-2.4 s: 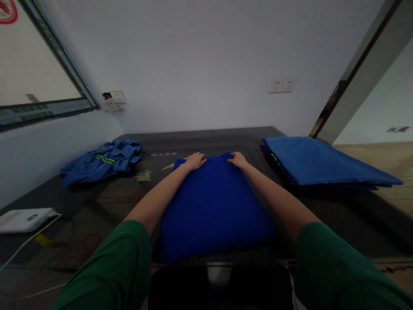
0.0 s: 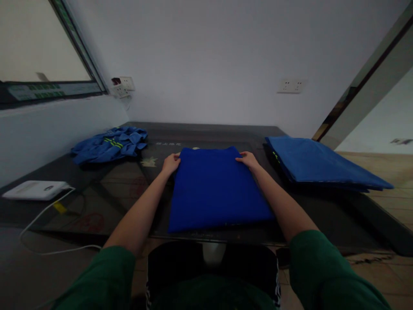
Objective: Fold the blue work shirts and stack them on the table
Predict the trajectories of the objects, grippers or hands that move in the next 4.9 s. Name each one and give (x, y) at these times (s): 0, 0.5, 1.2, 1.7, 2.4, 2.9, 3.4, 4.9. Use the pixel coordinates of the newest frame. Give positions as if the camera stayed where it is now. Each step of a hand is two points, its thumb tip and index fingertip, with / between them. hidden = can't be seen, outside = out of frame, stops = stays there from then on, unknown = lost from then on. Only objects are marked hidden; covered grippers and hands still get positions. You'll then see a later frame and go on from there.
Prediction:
left hand: (179, 158)/(179, 157) (182, 150)/(182, 154) (199, 161)/(196, 154) (197, 161)/(189, 154) (204, 198)/(211, 186) (189, 207)/(194, 191) (172, 216)/(174, 201) (171, 223)/(172, 209)

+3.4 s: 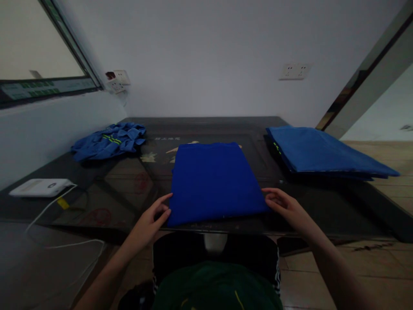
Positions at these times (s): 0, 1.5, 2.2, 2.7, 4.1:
left hand: (171, 209)/(172, 195) (169, 215)/(171, 202) (166, 222)/(172, 216) (210, 199)/(214, 187) (197, 207)/(199, 191)
right hand: (265, 200)/(262, 192) (266, 209)/(264, 197) (268, 217)/(268, 209) (224, 198)/(221, 186) (249, 207)/(247, 192)

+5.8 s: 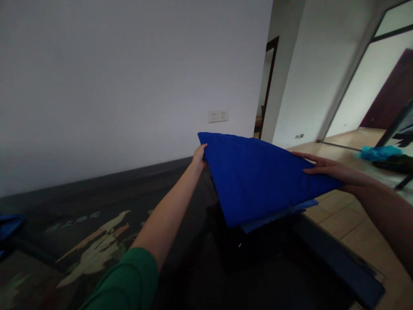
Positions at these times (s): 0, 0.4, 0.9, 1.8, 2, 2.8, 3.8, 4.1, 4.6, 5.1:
dark royal blue work shirt: (258, 177) (263, 193) (262, 190) (262, 184) stops
blue NJPC work shirt with neon stripes: (8, 229) (8, 229) (8, 229) outside outside (141, 258) (141, 269) (148, 266) (166, 282) (168, 283)
left hand: (209, 147)/(212, 147) (220, 173)/(213, 168) (229, 193)/(228, 180) outside outside (95, 253)/(98, 231) outside/(4, 301) unknown
right hand: (301, 173)/(293, 156) (296, 183)/(291, 175) (278, 182)/(278, 174) (211, 281)/(204, 259) (214, 278)/(206, 257) (203, 285)/(198, 260) (143, 287)/(140, 269) (198, 263)/(200, 239) (204, 255)/(201, 243) (179, 254)/(186, 248)

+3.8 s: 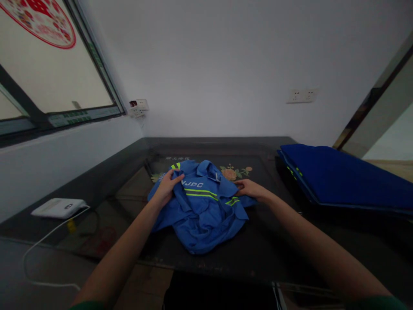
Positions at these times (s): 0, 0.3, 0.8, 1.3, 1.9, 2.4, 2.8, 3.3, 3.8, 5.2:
blue NJPC work shirt with neon stripes: (201, 203) (208, 209) (217, 224) (220, 225) (219, 220) (215, 228) stops
left hand: (185, 175)/(179, 171) (148, 173)/(140, 168) (181, 184)/(183, 179) (207, 180)/(203, 183) (183, 158)/(189, 154) (184, 183)/(185, 182) (179, 195)/(180, 191) (174, 193)/(175, 194) (160, 206)/(168, 196) (180, 186)/(181, 194)
right hand: (232, 196)/(227, 189) (279, 195)/(276, 186) (277, 198)/(271, 192) (259, 188)/(259, 190) (272, 189)/(272, 189) (251, 191)/(247, 187) (262, 194)/(257, 191) (270, 202)/(268, 203) (293, 208)/(286, 203) (255, 187)/(247, 188)

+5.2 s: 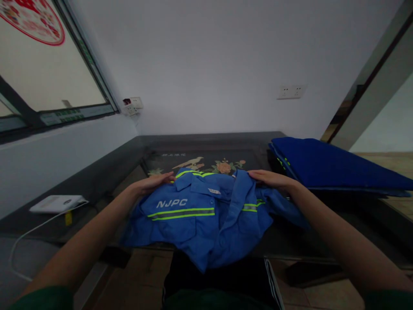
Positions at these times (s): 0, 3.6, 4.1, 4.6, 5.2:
blue NJPC work shirt with neon stripes: (212, 215) hidden hidden (210, 160) (205, 151)

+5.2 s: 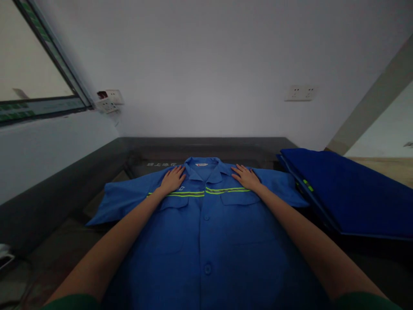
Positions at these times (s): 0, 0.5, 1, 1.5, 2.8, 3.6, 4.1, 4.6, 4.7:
blue NJPC work shirt with neon stripes: (206, 232) (208, 229) (208, 228) (204, 223) (207, 223) (207, 223) (206, 222) stops
left hand: (185, 175)/(185, 168) (189, 167)/(190, 158) (188, 163)/(190, 159) (181, 161)/(186, 156) (189, 164)/(189, 158) (193, 166)/(193, 160) (192, 162)/(194, 156) (211, 162)/(216, 158) (211, 163)/(216, 158)
right hand: (232, 175)/(231, 168) (218, 170)/(213, 168) (212, 170)/(210, 169) (186, 161)/(188, 157) (194, 158)/(193, 158) (216, 160)/(215, 156) (216, 151)/(217, 153) (216, 173)/(215, 166) (215, 173)/(212, 168)

